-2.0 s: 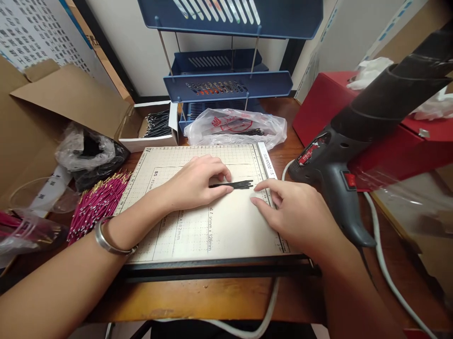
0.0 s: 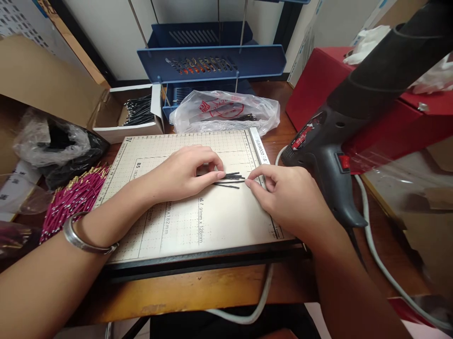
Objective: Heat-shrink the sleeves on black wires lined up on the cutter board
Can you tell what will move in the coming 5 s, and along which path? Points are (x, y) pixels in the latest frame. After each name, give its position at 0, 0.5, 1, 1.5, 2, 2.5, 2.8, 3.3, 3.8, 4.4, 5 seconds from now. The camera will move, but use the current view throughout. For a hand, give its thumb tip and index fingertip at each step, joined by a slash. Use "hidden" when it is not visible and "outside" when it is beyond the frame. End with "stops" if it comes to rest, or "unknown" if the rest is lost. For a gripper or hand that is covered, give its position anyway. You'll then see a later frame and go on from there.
left hand: (224, 176)/(220, 175) (207, 177)/(209, 187) (119, 128)/(121, 129) (137, 107)/(134, 102) unknown
right hand: (253, 183)/(248, 186) (254, 177)/(249, 182) (249, 177)/(244, 184) (245, 178)/(244, 189) unknown

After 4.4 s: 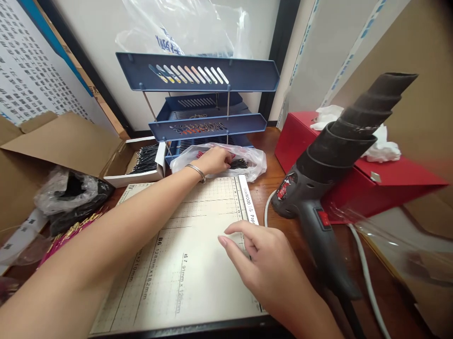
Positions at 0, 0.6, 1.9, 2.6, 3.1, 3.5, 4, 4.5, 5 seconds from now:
left hand: (226, 166)/(230, 168) (229, 166)/(230, 168) (224, 215)/(224, 207) (223, 207)/(226, 209) (224, 208)/(227, 210) (221, 200)/(222, 203) (229, 198)/(229, 202) (227, 200)/(226, 204) (231, 216)/(234, 207)
right hand: (223, 239)/(223, 243) (222, 242)/(222, 246) (247, 196)/(250, 183) (238, 198)/(242, 177) (238, 201)/(245, 178) (237, 206)/(244, 178) (237, 198)/(243, 178) (237, 201)/(242, 176) (237, 207)/(235, 177)

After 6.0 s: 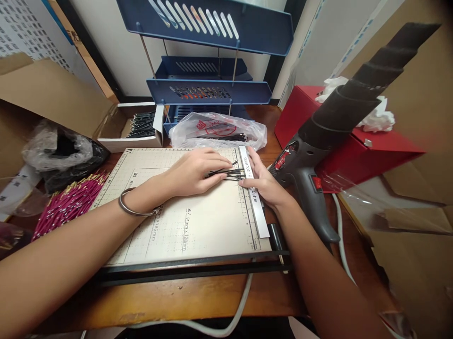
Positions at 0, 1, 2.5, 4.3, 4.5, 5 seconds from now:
right hand: (236, 184)/(243, 142) (234, 168)/(244, 145) (234, 168)/(241, 147) (243, 167)/(244, 152) (243, 167)/(246, 152) (241, 163)/(246, 149)

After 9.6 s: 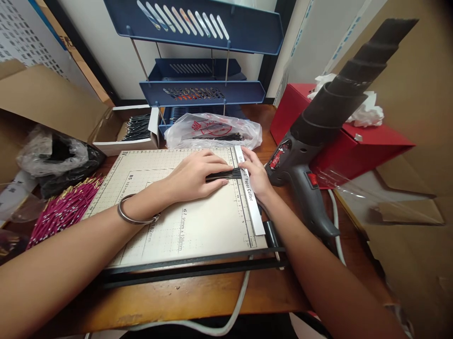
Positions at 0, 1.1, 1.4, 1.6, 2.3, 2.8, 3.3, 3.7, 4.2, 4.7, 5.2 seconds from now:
bunch of short black wires: (224, 174) (230, 174) (223, 175) (217, 175) (214, 177) stops
single short black wire: hidden hidden hidden hidden (219, 165) (220, 156) (221, 157) (221, 157) (220, 157) (219, 155) (217, 154)
left hand: (229, 180)/(234, 172) (239, 204)/(228, 173) (230, 196)/(225, 170) (221, 169)/(220, 171) (217, 163)/(217, 167) (219, 156)/(217, 158) (219, 156)/(219, 158) (220, 156)/(220, 159) (220, 155)/(218, 157) (219, 153)/(217, 157) (216, 149)/(217, 151)
right hand: (238, 163)/(238, 148) (238, 165)/(238, 148) (237, 165)/(239, 148) (236, 165)/(237, 147) (236, 165)/(239, 148) (227, 151)/(234, 138) (224, 155)/(229, 139) (224, 156)/(228, 140) (223, 154)/(227, 141) (225, 153)/(226, 141) (227, 152)/(227, 141)

